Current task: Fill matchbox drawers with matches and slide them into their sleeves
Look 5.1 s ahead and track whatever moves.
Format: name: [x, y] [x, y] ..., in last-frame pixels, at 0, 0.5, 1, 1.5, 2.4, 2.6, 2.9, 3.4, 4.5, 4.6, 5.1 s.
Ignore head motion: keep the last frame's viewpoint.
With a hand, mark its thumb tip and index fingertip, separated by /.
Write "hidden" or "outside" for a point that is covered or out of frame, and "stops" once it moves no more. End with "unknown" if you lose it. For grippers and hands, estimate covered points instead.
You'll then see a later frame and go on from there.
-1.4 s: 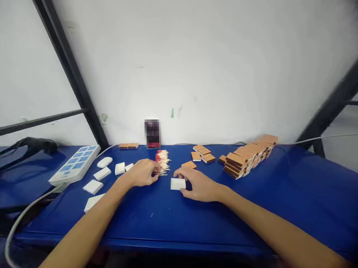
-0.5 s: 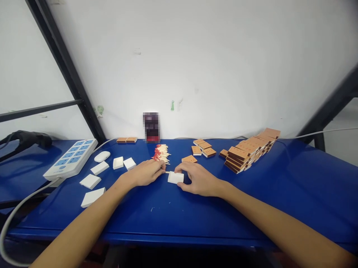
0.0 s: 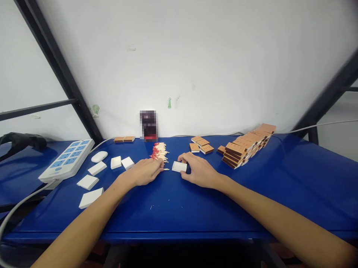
white matchbox drawer: [180, 167] [174, 176] [173, 175] [171, 182] [170, 184] [159, 184] [157, 181] [164, 175] [163, 178] stops
red-tipped match: hidden hidden [159, 167] [159, 167] [159, 170] [159, 171] [159, 168] [170, 168] [162, 181] [162, 181] hidden
left hand: [162, 168]/[160, 171] [173, 175]/[170, 179] [162, 153]/[158, 157] [159, 158]/[159, 161] [167, 192]/[162, 181] [156, 195]/[152, 181] [153, 190]/[150, 178] [161, 182]/[155, 175] [160, 176]/[154, 173] [157, 165]/[152, 167] [155, 165]/[154, 169]
right hand: [184, 172]/[179, 164] [178, 181]/[176, 175] [178, 181]/[178, 183] [176, 182]/[169, 167] [166, 167]/[166, 168] [164, 169]/[166, 170] [165, 168]/[166, 170] [177, 166]/[177, 169] [170, 164]/[170, 168] [169, 165]/[169, 169] [170, 184]/[169, 177]

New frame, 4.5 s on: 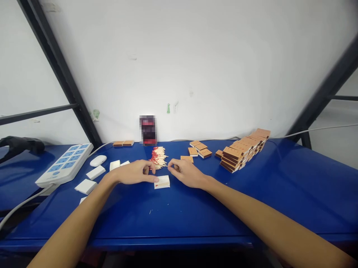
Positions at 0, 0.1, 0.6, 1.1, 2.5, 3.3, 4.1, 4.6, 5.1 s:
white matchbox drawer: [162, 182] [162, 181] [163, 181] [168, 178] stops
red-tipped match: hidden hidden hidden [159, 174] [168, 177] hidden hidden hidden hidden
red-tipped match: hidden hidden hidden hidden hidden hidden [167, 173] [165, 194] [165, 194]
left hand: [160, 180]/[154, 176] [157, 169]/[152, 170] [154, 168]/[153, 172] [155, 171]/[154, 175] [166, 174]/[165, 175] [156, 166]/[152, 170] [164, 171]/[162, 175] [169, 184]/[166, 183] [169, 189]/[164, 191]
right hand: [169, 168]/[169, 171] [169, 168]/[168, 172] [169, 187]/[169, 181] [174, 183]/[173, 175] stops

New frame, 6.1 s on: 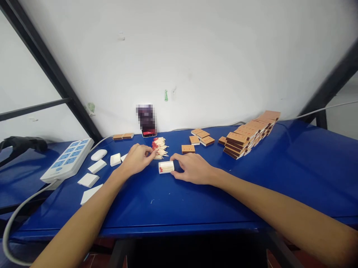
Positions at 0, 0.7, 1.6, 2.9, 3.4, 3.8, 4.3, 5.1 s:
red-tipped match: hidden [159, 160] [168, 163] hidden hidden hidden hidden hidden
red-tipped match: hidden hidden hidden hidden hidden [163, 157] [169, 164] hidden
left hand: [158, 151]/[151, 161] [155, 159]/[153, 162] [165, 161]/[164, 163] [157, 156]/[155, 159] [155, 157]/[152, 163] [159, 157]/[157, 160] [166, 162]/[165, 165] [154, 157]/[153, 161]

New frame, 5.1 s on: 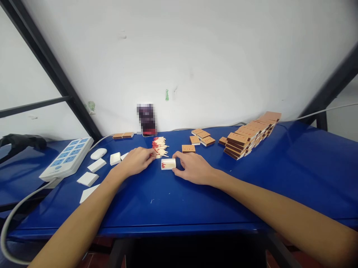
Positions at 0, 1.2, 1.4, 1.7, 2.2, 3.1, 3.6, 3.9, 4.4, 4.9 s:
red-tipped match: [157, 157] [168, 162] [169, 163] [170, 164] hidden hidden hidden hidden hidden hidden
left hand: [155, 157]/[153, 161] [164, 159]/[162, 163] [166, 162]/[164, 165] [168, 163]/[165, 165] [159, 156]/[157, 157] [155, 155]/[154, 157] [155, 156]/[154, 160] stops

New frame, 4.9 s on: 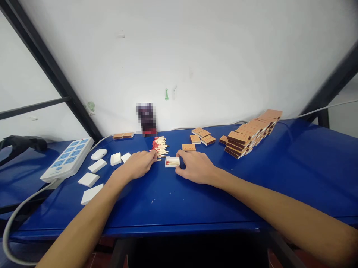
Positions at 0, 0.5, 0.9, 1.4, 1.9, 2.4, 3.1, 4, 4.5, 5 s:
red-tipped match: [159, 160] [169, 163] hidden hidden hidden hidden hidden hidden hidden hidden
red-tipped match: hidden hidden hidden hidden hidden hidden hidden [167, 156] [166, 174] [167, 180]
left hand: [156, 158]/[153, 161] [166, 161]/[164, 164] [164, 157]/[164, 160] [159, 158]/[158, 160] [157, 157]/[156, 159] [159, 158]/[158, 161] [159, 156]/[159, 157] [162, 156]/[161, 159] [166, 157]/[167, 159] [154, 156]/[155, 157]
right hand: [177, 165]/[178, 158] [175, 168]/[175, 161] [174, 169]/[175, 162] [176, 167]/[177, 160] [176, 167]/[178, 160] [177, 169]/[179, 162] [177, 169]/[179, 163] [175, 167]/[178, 161] [174, 169]/[174, 159] [173, 179]/[175, 183]

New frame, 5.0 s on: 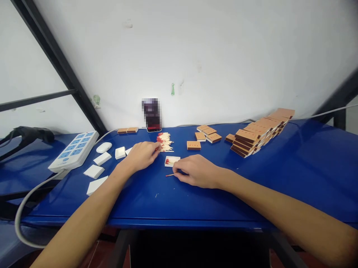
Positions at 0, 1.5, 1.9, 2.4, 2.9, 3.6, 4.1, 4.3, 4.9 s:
red-tipped match: hidden [162, 157] [163, 157] [175, 158] hidden hidden hidden hidden hidden
left hand: [159, 151]/[159, 153] [158, 156]/[156, 159] [161, 156]/[158, 159] [169, 156]/[168, 158] [173, 158]/[171, 162] [159, 150]/[158, 153] [159, 152]/[158, 155] [159, 151]/[159, 154] [159, 152]/[157, 158]
right hand: [177, 174]/[179, 178] [179, 165]/[178, 159] [181, 163]/[180, 157] [179, 164]/[179, 158] stops

